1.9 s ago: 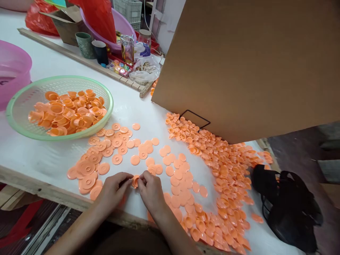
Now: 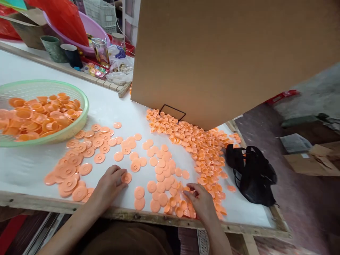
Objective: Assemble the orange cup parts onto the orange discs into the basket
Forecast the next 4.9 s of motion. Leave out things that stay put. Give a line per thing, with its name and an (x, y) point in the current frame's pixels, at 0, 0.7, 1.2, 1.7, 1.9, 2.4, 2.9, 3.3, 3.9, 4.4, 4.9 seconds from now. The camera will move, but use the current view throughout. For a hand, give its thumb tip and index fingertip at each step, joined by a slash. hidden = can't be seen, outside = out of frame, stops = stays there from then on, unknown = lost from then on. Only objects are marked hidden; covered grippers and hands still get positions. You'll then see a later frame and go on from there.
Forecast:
orange plastic disc: (126, 178) (124, 178) (123, 173) (88, 148) (23, 108) hidden hidden hidden hidden hidden hidden
small orange cup part: (186, 190) (129, 178) (126, 173) (89, 146) (18, 106) hidden hidden hidden hidden hidden hidden
orange plastic disc: (135, 167) (135, 167) (135, 167) (135, 167) (135, 167) (136, 167) (137, 174) (125, 182) (124, 180) (121, 182) (18, 114)
small orange cup part: hidden hidden hidden hidden hidden (165, 176) (148, 176) (129, 182) (125, 178) (120, 183) (16, 114)
left hand: (124, 179)/(127, 171) (122, 180)/(126, 177) (122, 175)/(121, 179) (88, 147)/(87, 149) (31, 110)/(30, 109) (131, 175)/(135, 171) (132, 179)/(133, 177) (124, 183)/(127, 180) (125, 181)/(122, 186) (120, 182)/(120, 181) (37, 113)/(25, 108)
right hand: (186, 189)/(186, 186) (132, 175)/(132, 176) (129, 175)/(129, 179) (171, 170)/(168, 170) (185, 176)/(186, 176) (164, 175)/(166, 182) (150, 176)/(150, 172) (132, 179)/(132, 181) (128, 182)/(125, 183) (139, 182)/(137, 180) (173, 175)/(176, 172)

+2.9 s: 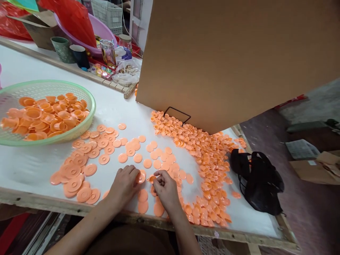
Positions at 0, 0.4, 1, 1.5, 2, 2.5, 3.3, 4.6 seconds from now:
orange plastic disc: (141, 177) (129, 185) (128, 182) (124, 185) (28, 114) hidden hidden hidden
small orange cup part: (152, 179) (133, 185) (129, 180) (124, 185) (27, 114) hidden hidden hidden
small orange cup part: hidden hidden hidden hidden (180, 180) (161, 174) (128, 164) hidden
left hand: (136, 181)/(137, 180) (128, 186)/(131, 182) (130, 184)/(126, 189) (125, 184)/(124, 183) (47, 114)/(35, 109) (125, 170)/(128, 169) (124, 167)/(125, 170) (130, 163)/(132, 148)
right hand: (154, 179)/(154, 176) (136, 182)/(136, 184) (132, 185)/(129, 186) (143, 185)/(141, 183) (177, 179)/(180, 176) (163, 171)/(162, 170) (129, 165)/(129, 168) (183, 207)/(179, 195)

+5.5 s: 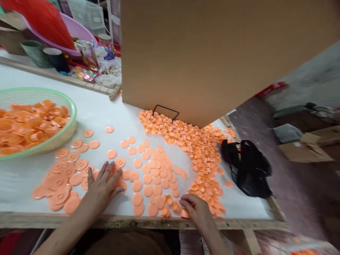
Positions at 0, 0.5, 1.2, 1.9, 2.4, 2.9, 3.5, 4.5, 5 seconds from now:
orange plastic disc: (121, 163) (119, 160) (119, 159) (112, 157) hidden hidden hidden hidden hidden
small orange cup part: (182, 204) (158, 183) (127, 157) (117, 157) hidden hidden hidden hidden hidden
orange plastic disc: hidden (120, 187) (120, 187) (120, 187) (120, 187) (120, 187) (124, 189) (124, 185) outside
small orange cup part: hidden hidden hidden hidden hidden (176, 193) (143, 188) (125, 184) outside
left hand: (117, 180)/(120, 170) (109, 168)/(118, 160) (117, 161)/(121, 161) (114, 158)/(114, 160) unknown
right hand: (182, 201)/(179, 201) (130, 161)/(124, 163) (127, 155)/(126, 157) (122, 156)/(119, 159) (166, 161)/(164, 158) (175, 194)/(175, 193) (146, 187)/(145, 185) (127, 185)/(124, 188) (192, 179)/(190, 178)

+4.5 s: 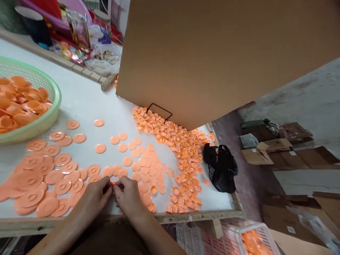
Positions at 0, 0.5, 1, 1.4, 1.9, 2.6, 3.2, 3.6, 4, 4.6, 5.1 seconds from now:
orange plastic disc: (113, 184) outside hidden hidden hidden hidden hidden hidden hidden hidden hidden
small orange cup part: (114, 183) outside hidden hidden hidden hidden hidden hidden hidden hidden hidden
orange plastic disc: hidden (83, 193) (83, 193) (103, 186) (106, 183) (108, 192) (92, 173) hidden hidden hidden hidden
small orange cup part: hidden (179, 179) (120, 187) (108, 185) (108, 183) (110, 191) (91, 173) hidden hidden hidden hidden
orange plastic disc: (93, 170) (93, 170) (93, 170) (93, 170) (93, 170) (93, 170) (93, 170) (93, 170) (102, 182) (98, 188) (86, 185)
small orange cup part: hidden hidden hidden hidden hidden hidden hidden hidden (175, 188) (101, 187) (91, 184)
left hand: (112, 186)/(109, 192) outside (101, 188)/(106, 184) (103, 187)/(109, 186) (109, 185)/(104, 192) (107, 196)/(111, 187) (99, 189)/(98, 180) unknown
right hand: (116, 184)/(113, 187) (179, 178)/(178, 176) (122, 183)/(119, 187) (114, 184)/(111, 190) (114, 185)/(111, 190) (116, 191)/(110, 183) (120, 190)/(119, 176) (176, 188)/(175, 185) (176, 190)/(172, 184) (106, 184)/(104, 187) (95, 187)/(93, 192)

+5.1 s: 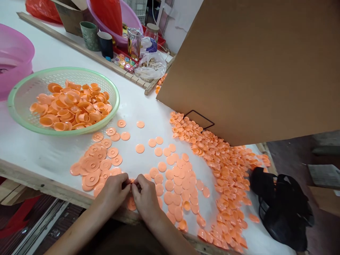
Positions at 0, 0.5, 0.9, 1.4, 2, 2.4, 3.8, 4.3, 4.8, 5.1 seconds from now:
orange plastic disc: (131, 182) (131, 182) (141, 193) (146, 188) hidden hidden hidden hidden hidden hidden
small orange cup part: (132, 181) (133, 182) (142, 194) (147, 189) hidden hidden hidden hidden hidden hidden
orange plastic disc: (131, 203) (131, 203) (131, 203) (131, 203) (141, 203) (150, 193) (140, 177) (50, 86) hidden hidden
small orange cup part: hidden hidden hidden hidden (205, 214) (209, 211) (139, 176) (51, 86) hidden hidden
left hand: (130, 183)/(127, 191) (131, 184)/(128, 189) (140, 200)/(141, 188) unknown
right hand: (136, 185)/(134, 190) (136, 186)/(134, 190) (147, 196)/(144, 186) (151, 198)/(154, 189) (210, 216)/(206, 217) (206, 210)/(202, 210) (180, 207)/(174, 201) unknown

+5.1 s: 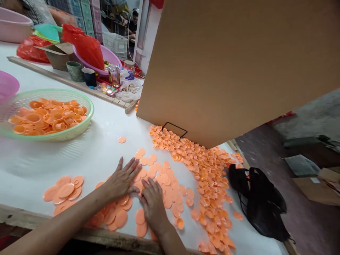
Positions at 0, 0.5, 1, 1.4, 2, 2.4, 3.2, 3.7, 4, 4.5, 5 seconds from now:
orange plastic disc: hidden (122, 160) (122, 158) (121, 158) (90, 141) hidden hidden hidden hidden hidden hidden
small orange cup part: hidden (144, 172) (123, 158) (123, 157) (90, 141) hidden hidden hidden hidden hidden hidden
orange plastic disc: hidden hidden hidden hidden (108, 173) (108, 173) (128, 164) (131, 161) (114, 146) hidden hidden
small orange cup part: hidden hidden hidden hidden hidden (156, 141) (131, 163) (132, 161) (115, 146) hidden hidden
small orange cup part: hidden hidden hidden hidden hidden hidden hidden hidden hidden (168, 148) (132, 160)
left hand: (139, 190)/(143, 166) (121, 164)/(123, 158) (121, 161)/(122, 159) (120, 156)/(120, 161) (88, 136)/(86, 134) (69, 135)/(69, 131) (125, 166)/(129, 166) (129, 163)/(129, 166) (108, 144)/(110, 147) (114, 171)/(115, 166) (119, 164)/(121, 160)
right hand: (144, 196)/(141, 197) (145, 173)/(142, 175) (126, 160)/(120, 161) (122, 162)/(117, 158) (156, 166)/(150, 160) (158, 147)/(153, 147) (134, 163)/(132, 164) (133, 162)/(130, 162) (161, 145)/(156, 144) (171, 148)/(167, 146) (133, 159)/(132, 159)

